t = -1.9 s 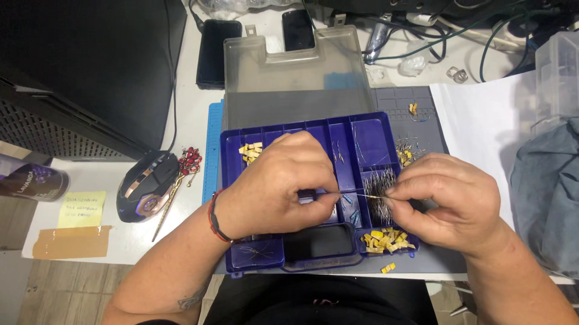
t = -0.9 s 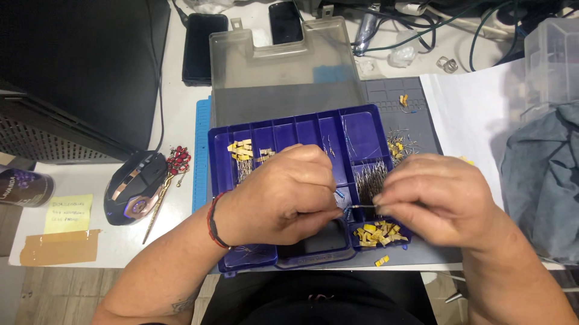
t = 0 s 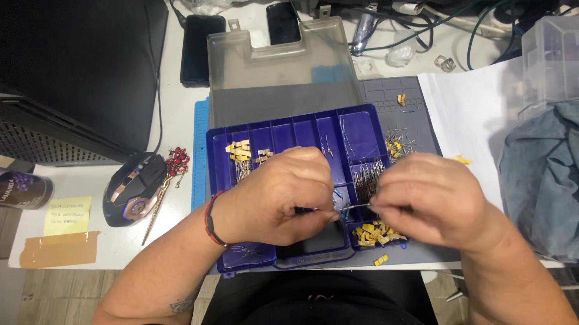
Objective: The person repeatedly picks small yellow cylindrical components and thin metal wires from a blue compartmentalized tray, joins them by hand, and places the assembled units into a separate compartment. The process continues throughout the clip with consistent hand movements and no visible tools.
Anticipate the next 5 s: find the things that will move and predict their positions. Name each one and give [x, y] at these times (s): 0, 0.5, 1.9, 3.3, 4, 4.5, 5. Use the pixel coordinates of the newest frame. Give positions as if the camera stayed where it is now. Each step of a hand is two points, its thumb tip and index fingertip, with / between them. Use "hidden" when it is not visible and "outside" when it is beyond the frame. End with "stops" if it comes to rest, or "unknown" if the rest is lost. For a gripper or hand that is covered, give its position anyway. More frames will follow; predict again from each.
small beige resistor with wire leads: [350, 208] [392, 181] hidden hidden hidden hidden hidden
small beige resistor with wire leads: hidden hidden hidden [415, 128] [349, 180] [350, 185] [346, 184]
left hand: [339, 214]/[322, 217] [341, 208]/[322, 209] [338, 191]/[331, 187] [340, 184]/[334, 182] [344, 189]/[346, 180] [342, 188]/[344, 187] [342, 189]/[343, 187]
right hand: [375, 206]/[377, 200] [416, 174]/[399, 177] [425, 128]/[427, 121] [425, 132]/[424, 128] [353, 184]/[360, 181] [360, 182]/[363, 184] [352, 190]/[351, 184]

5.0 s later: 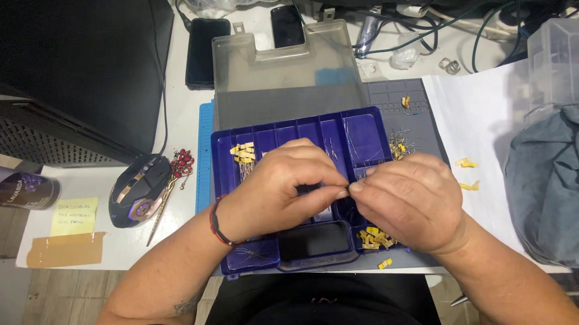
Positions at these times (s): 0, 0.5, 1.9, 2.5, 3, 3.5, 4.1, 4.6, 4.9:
small beige resistor with wire leads: [349, 188] [348, 186] [341, 188] [345, 189] [341, 192] [350, 192] [398, 178] [364, 189] hidden
left hand: [345, 192]/[346, 190] [338, 185]/[327, 197] [331, 190]/[320, 198] [337, 190]/[329, 197] [334, 191]/[326, 199] [341, 195]/[339, 198] [330, 182]/[322, 190] [335, 181]/[329, 187] [333, 179]/[327, 185]
right hand: [355, 194]/[354, 187] [360, 183]/[358, 178] [359, 194]/[356, 184] [350, 193]/[355, 188] [375, 201]/[387, 196] [371, 191]/[373, 188] [417, 169]/[404, 170] [378, 181]/[366, 185] [380, 169]/[376, 145]

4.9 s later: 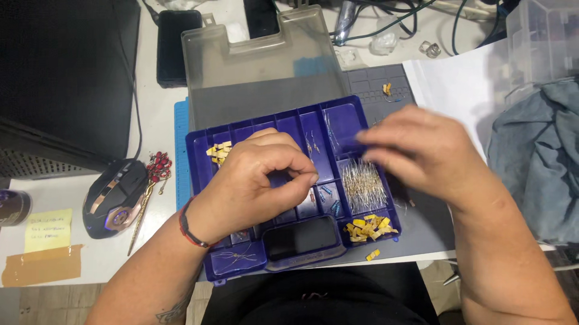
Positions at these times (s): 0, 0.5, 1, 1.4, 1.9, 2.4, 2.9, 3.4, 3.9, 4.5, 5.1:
blue resistor with wire leads: [396, 100] [396, 100] [405, 96] [313, 176] [323, 184] [323, 172] [326, 176] [324, 185] [328, 198] [333, 179] [334, 184]
left hand: [315, 175]/[309, 182] [314, 171]/[313, 168] [318, 171]/[316, 169] [325, 173]/[330, 174] [325, 185]/[329, 188] [318, 180]/[317, 187] [332, 193]/[332, 179] [324, 185]/[321, 194] [329, 197]/[327, 202] [323, 182]/[322, 181] [325, 187]/[316, 188]
right hand: [364, 161]/[359, 136] [403, 99]/[402, 84] [411, 93]/[416, 87] [354, 170]/[345, 170] [353, 182]/[347, 181] [351, 169]/[358, 162] [351, 168]/[353, 166] [338, 183]/[338, 176] [345, 194]/[343, 192] [356, 177]/[360, 171] [356, 187]/[359, 182]

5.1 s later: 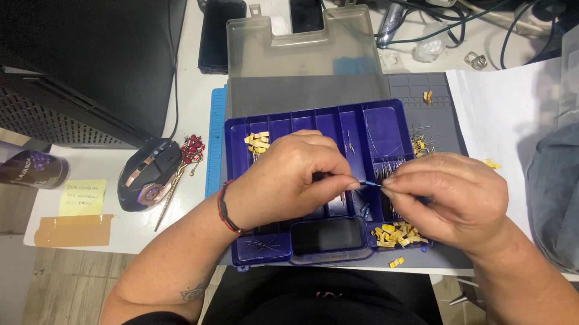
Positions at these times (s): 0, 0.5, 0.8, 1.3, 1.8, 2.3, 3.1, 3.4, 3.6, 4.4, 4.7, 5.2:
blue resistor with wire leads: [371, 183] [369, 185] [380, 178] [369, 186] [365, 194] [277, 163] [281, 166] hidden hidden hidden hidden hidden
left hand: [357, 186]/[348, 186] [346, 174]/[339, 185] [328, 151]/[323, 157] [359, 190]/[351, 191] [358, 203]/[360, 186] [271, 138]/[275, 151] [267, 119]/[287, 126] [306, 130]/[307, 125] [310, 141]/[313, 136] [318, 150]/[316, 142] stops
right hand: [388, 190]/[392, 186] [388, 196]/[391, 190] [395, 184]/[401, 179] [389, 191]/[392, 185] [373, 197]/[377, 191] [402, 158]/[414, 142] [458, 112]/[468, 94] [452, 116]/[457, 116] [443, 124]/[442, 116] [433, 147]/[430, 146] [435, 148]/[429, 140] [441, 148]/[429, 139]

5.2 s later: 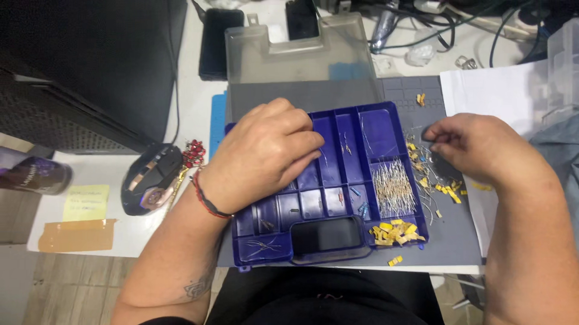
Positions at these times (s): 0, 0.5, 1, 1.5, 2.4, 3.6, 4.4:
thin bent wire component: hidden hidden hidden hidden [433, 138] [405, 155] [382, 139]
left hand: [322, 151]/[317, 142] [323, 152]/[317, 145] [323, 154]/[320, 147] [321, 153]/[317, 146] [320, 152]/[316, 146] [355, 183]/[355, 155] [324, 138]/[323, 124]
right hand: [439, 148]/[428, 141] [432, 154]/[432, 155] [431, 156]/[437, 159] [444, 154]/[435, 139] [443, 148]/[443, 139] [411, 155]/[418, 154] [395, 140]/[391, 143]

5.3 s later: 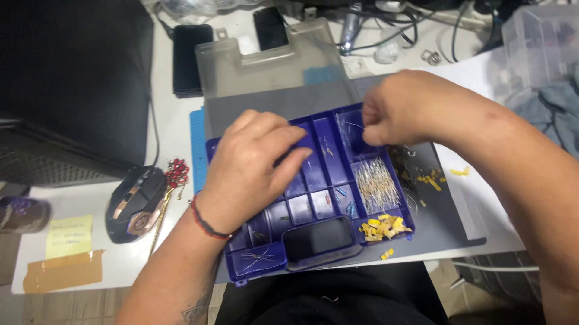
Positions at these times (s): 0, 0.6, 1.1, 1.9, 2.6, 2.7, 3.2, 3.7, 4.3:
small brown component with wire leads: [361, 128] [344, 172] [337, 182] [344, 199] [349, 200] [349, 203] [351, 205] [400, 167] [368, 187]
left hand: [310, 148]/[303, 134] [333, 184]/[332, 156] [336, 185]/[326, 185] [341, 204]/[330, 203] [343, 207]/[333, 201] [341, 208]/[333, 203] [344, 219]/[340, 201] [334, 197]/[326, 185] [332, 185]/[323, 173]
right hand: [374, 136]/[373, 131] [355, 178]/[356, 173] [340, 186]/[341, 170] [350, 204]/[360, 198] [357, 206]/[373, 200] [360, 209]/[375, 203] [373, 207]/[381, 199] [420, 168]/[432, 165] [375, 190]/[381, 190]

